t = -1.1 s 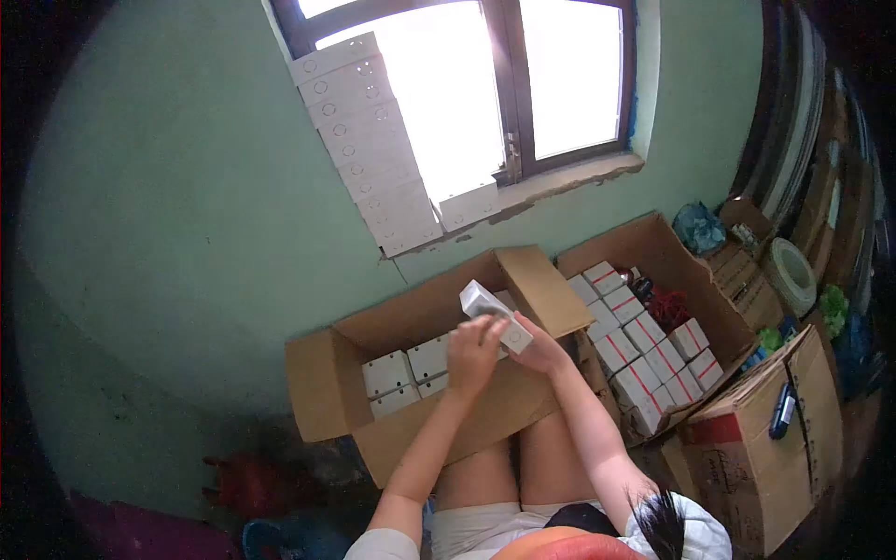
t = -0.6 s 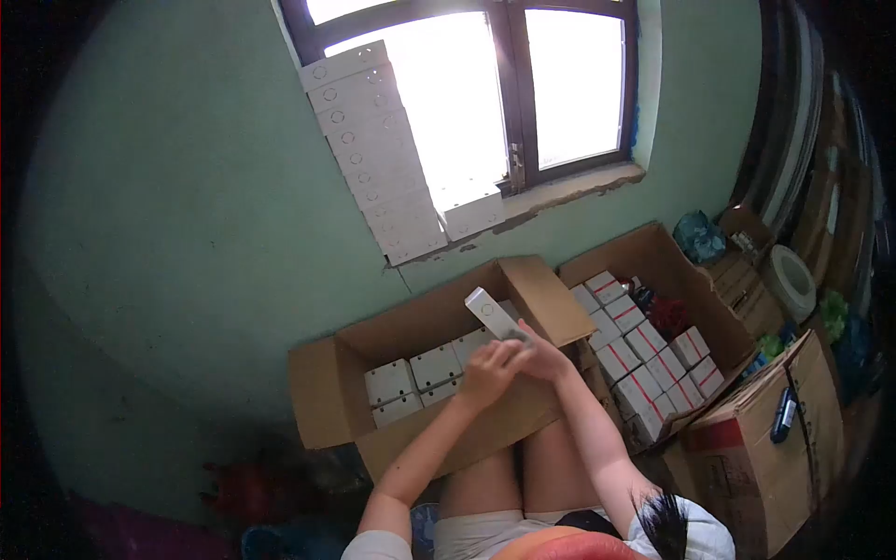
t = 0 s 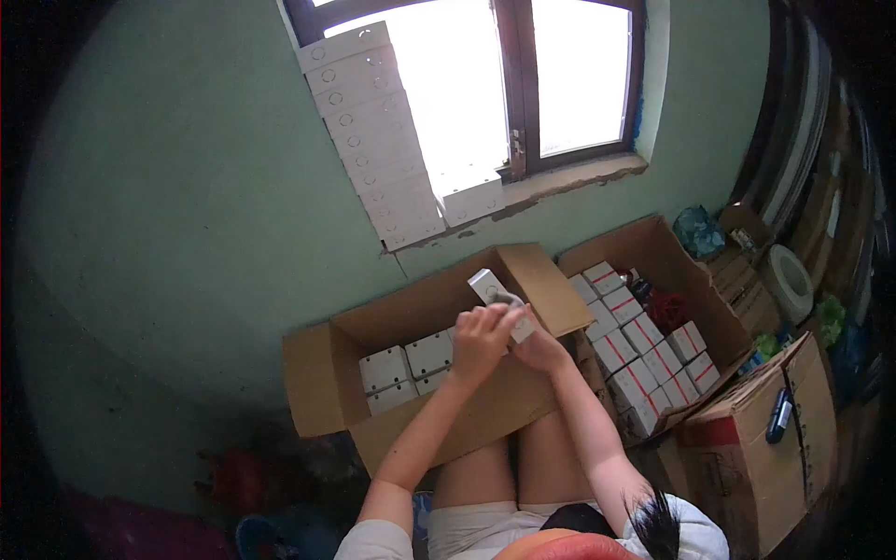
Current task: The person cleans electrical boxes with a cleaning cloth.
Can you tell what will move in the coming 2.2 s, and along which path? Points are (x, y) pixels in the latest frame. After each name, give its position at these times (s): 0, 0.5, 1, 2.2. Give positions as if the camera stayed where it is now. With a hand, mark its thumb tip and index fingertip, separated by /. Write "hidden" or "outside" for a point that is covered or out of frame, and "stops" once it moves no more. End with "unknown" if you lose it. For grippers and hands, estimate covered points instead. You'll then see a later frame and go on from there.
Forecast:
small gray cleaning cloth: (504, 304) (503, 300) (511, 321) (517, 329)
left hand: (513, 328)/(522, 315) (510, 323)/(519, 308) (511, 347)/(529, 329) (514, 349)/(530, 335)

